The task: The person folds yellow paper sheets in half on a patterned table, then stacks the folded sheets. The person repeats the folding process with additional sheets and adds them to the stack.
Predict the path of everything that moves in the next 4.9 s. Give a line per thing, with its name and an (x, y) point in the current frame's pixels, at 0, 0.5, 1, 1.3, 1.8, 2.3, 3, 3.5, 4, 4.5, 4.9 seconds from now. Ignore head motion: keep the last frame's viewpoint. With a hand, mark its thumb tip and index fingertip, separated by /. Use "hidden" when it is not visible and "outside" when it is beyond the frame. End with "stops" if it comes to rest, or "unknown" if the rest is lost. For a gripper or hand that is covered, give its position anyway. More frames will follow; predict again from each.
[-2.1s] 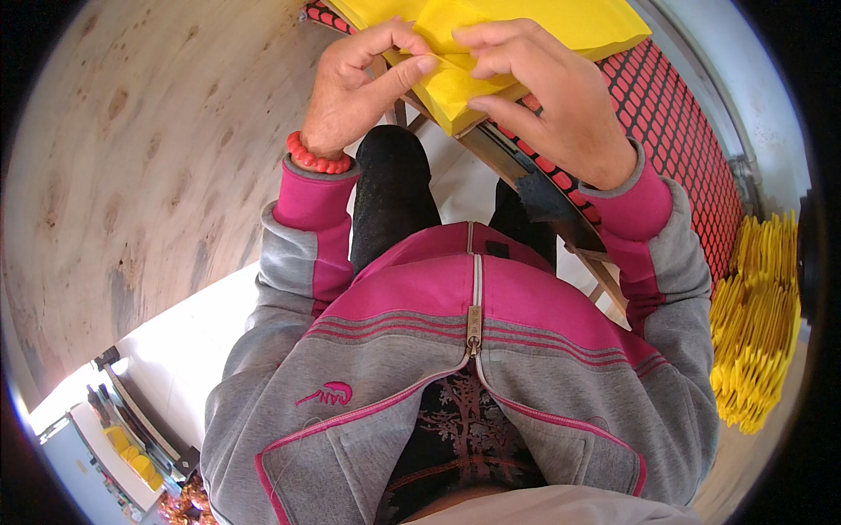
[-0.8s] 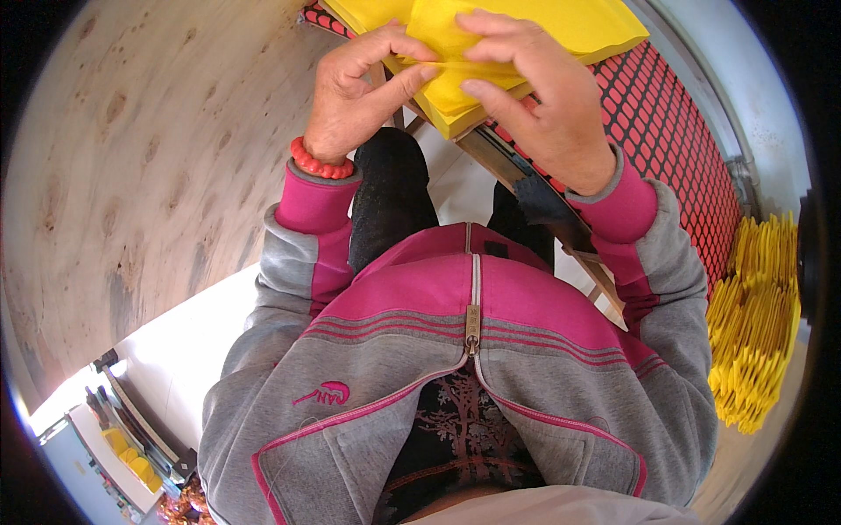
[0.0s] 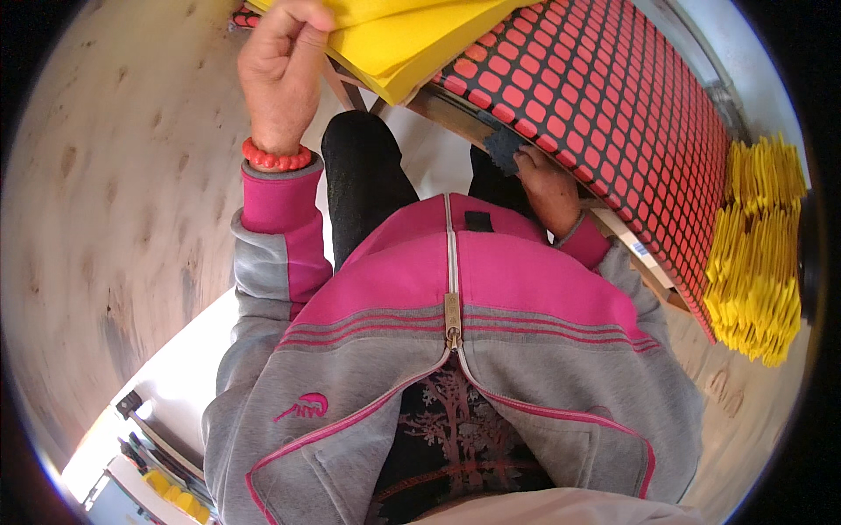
thin bunch of yellow paper sheets: (381, 8) outside outside outside outside outside stops
left hand: (310, 25)/(314, 22) (339, 29)/(367, 21) (336, 35)/(367, 21) (347, 46)/(362, 30) (353, 34)/(350, 27) (346, 44)/(347, 29) (347, 33)/(346, 27) (341, 60)/(354, 31) (349, 53)/(357, 30) (349, 59)/(355, 33) (353, 63)/(355, 33)
right hand: (524, 170)/(520, 156) (505, 191)/(503, 174) (412, 67)/(404, 43) (409, 55)/(413, 35) (417, 58)/(416, 37) (414, 52)/(424, 33) (414, 55)/(414, 43) (410, 51)/(415, 36) stops

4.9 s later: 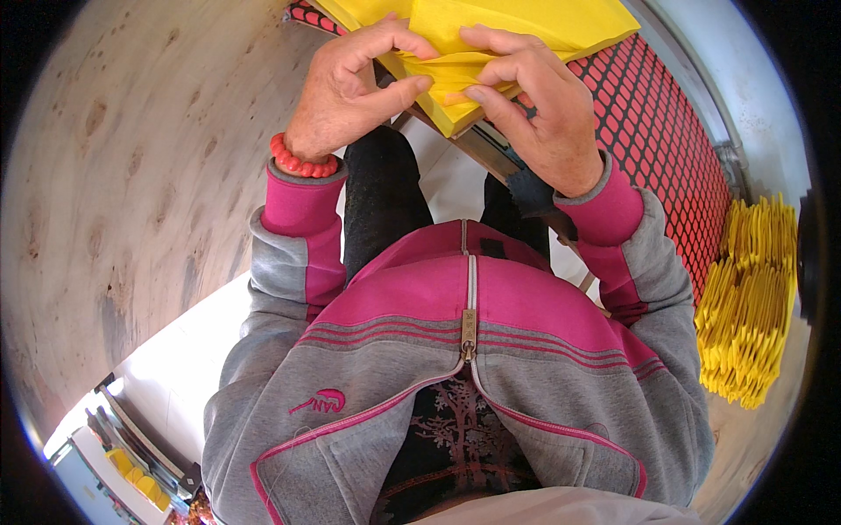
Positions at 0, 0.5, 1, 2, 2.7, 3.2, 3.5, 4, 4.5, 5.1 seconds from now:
thin bunch of yellow paper sheets: (484, 13) (478, 6) (480, 8) (482, 9) (444, 12) (447, 11) (447, 13) (470, 21) (476, 13) (499, 8)
left hand: (416, 86)/(426, 58) (424, 83)/(428, 55) (421, 86)/(431, 56) (423, 84)/(427, 57) (430, 67)/(418, 57) (429, 88)/(422, 58) (452, 81)/(438, 57) (455, 64)/(434, 51) (421, 26)/(405, 15) (425, 53)/(446, 49)
right hand: (477, 89)/(487, 77) (482, 88)/(487, 76) (479, 90)/(490, 76) (482, 87)/(490, 75) (478, 70)/(487, 62) (475, 73)/(485, 56) (477, 69)/(485, 51) (503, 213)/(509, 194) (530, 212)/(533, 193) (533, 199)/(537, 188)

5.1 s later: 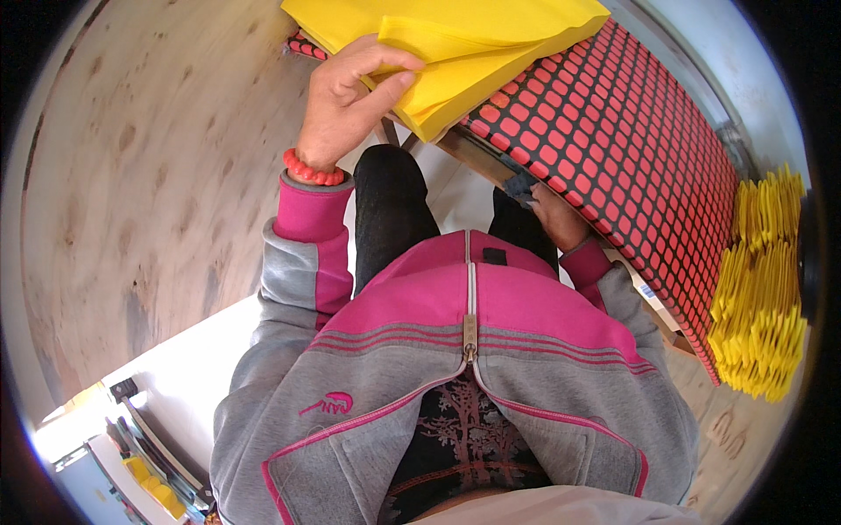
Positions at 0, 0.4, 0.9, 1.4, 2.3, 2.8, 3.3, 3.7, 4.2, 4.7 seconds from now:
thin bunch of yellow paper sheets: (453, 20) (446, 24) (440, 24) (444, 23) (405, 35) (439, 17) (408, 31) stops
left hand: (396, 70)/(413, 64) (394, 64)/(417, 57) (378, 70)/(407, 63) (387, 92)/(401, 78) (400, 85)/(396, 81) (393, 84)/(391, 80) (400, 81)/(396, 77) (393, 81)/(391, 75) (387, 82)/(389, 72) (396, 76)/(397, 71)
right hand: (535, 203)/(537, 191) (515, 239)/(519, 223) (435, 104)/(436, 88) (434, 98)/(441, 83) (440, 105)/(445, 77) (441, 92)/(447, 81) (438, 95)/(444, 72) (438, 95)/(447, 77) (439, 93)/(450, 75) (438, 89)/(441, 65)

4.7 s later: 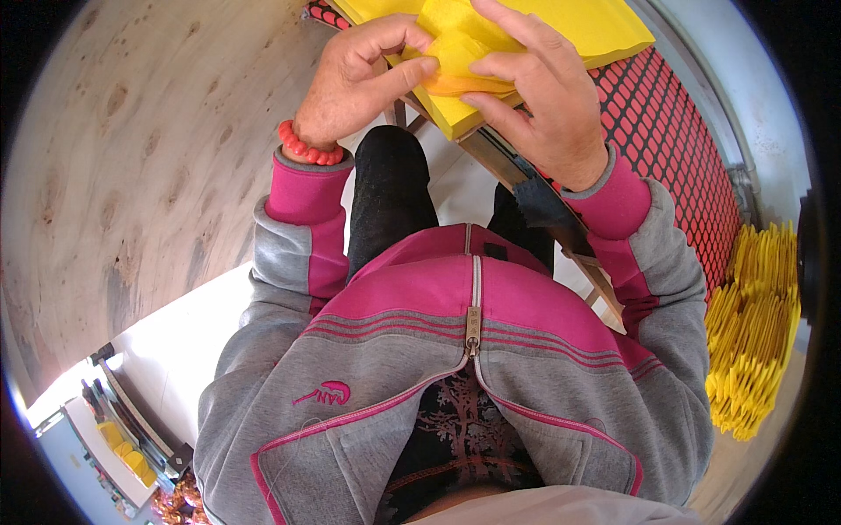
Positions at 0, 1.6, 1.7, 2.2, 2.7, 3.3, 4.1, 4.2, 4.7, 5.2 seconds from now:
thin bunch of yellow paper sheets: (457, 21) (451, 23) (451, 22) (452, 22) (451, 19) (498, 1) outside (477, 2) (436, 47) (452, 29)
left hand: (432, 64)/(433, 58) (420, 67)/(428, 54) (422, 67)/(428, 55) (420, 72)/(425, 59) (438, 88)/(428, 66) (438, 86)/(450, 19) (442, 41)/(449, 27) (442, 32)/(446, 22) (441, 22)/(446, 19) (406, 16)/(411, 8)
right hand: (478, 88)/(490, 63) (475, 84)/(496, 71) (475, 84)/(496, 71) (475, 85)/(495, 69) (478, 80)/(496, 67) (592, 7)/outside (582, 27)/(587, 19) (533, 74)/(546, 65) (509, 243)/(516, 231) (540, 210)/(546, 205)

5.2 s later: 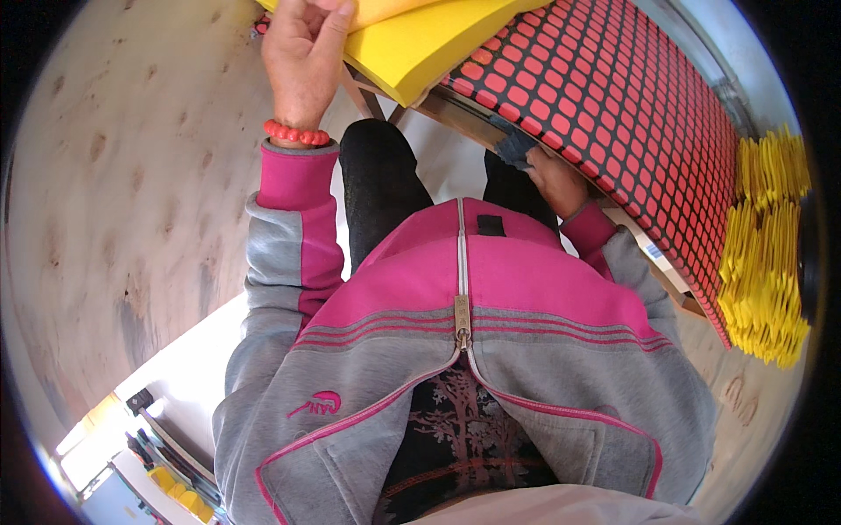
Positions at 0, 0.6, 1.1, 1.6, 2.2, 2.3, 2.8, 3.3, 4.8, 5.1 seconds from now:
thin bunch of yellow paper sheets: (381, 7) outside outside outside outside outside outside outside (637, 124) (627, 122)
left hand: (335, 7)/outside (359, 30)/(376, 19) (360, 30)/(378, 23) (362, 59)/(374, 29) (367, 28)/(342, 9) (371, 25)/outside (364, 45)/(390, 13) (358, 19)/outside (658, 92)/(659, 67) (645, 108)/(645, 56)
right hand: (529, 166)/(534, 159) (433, 103)/(426, 83) (411, 68)/(403, 56) (407, 50)/(409, 41) outside outside (551, 9)/outside (545, 14)/(549, 6) (685, 112)/(680, 102) (698, 103)/(688, 103)

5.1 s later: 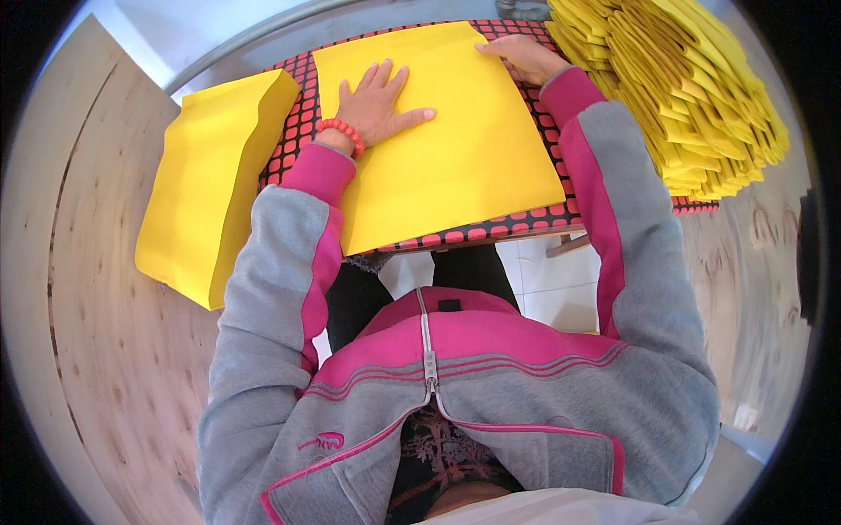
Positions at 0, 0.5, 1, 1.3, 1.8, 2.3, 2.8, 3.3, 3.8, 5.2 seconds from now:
thin bunch of yellow paper sheets: (434, 138) (441, 138) (443, 132) (447, 135) (454, 134) (466, 122) (454, 125) (457, 121) (456, 128) (455, 131)
left hand: (427, 116)/(400, 69) (435, 116)/(406, 66) (438, 123)/(416, 76) (430, 131)/(415, 89) (430, 134)/(415, 93) (428, 134)/(413, 89) (426, 136)/(410, 95) (424, 135)/(407, 94) (423, 133)/(406, 97) (411, 127)/(395, 92)
right hand: (474, 49)/(473, 58) (459, 49)/(467, 41) (480, 55)/(485, 50) (491, 57)/(498, 59) (495, 77)/(495, 68) (533, 83)/(535, 91) (521, 82)/(531, 88) (484, 35)/(490, 35) (487, 35)/(494, 43) (505, 50)/(508, 58)

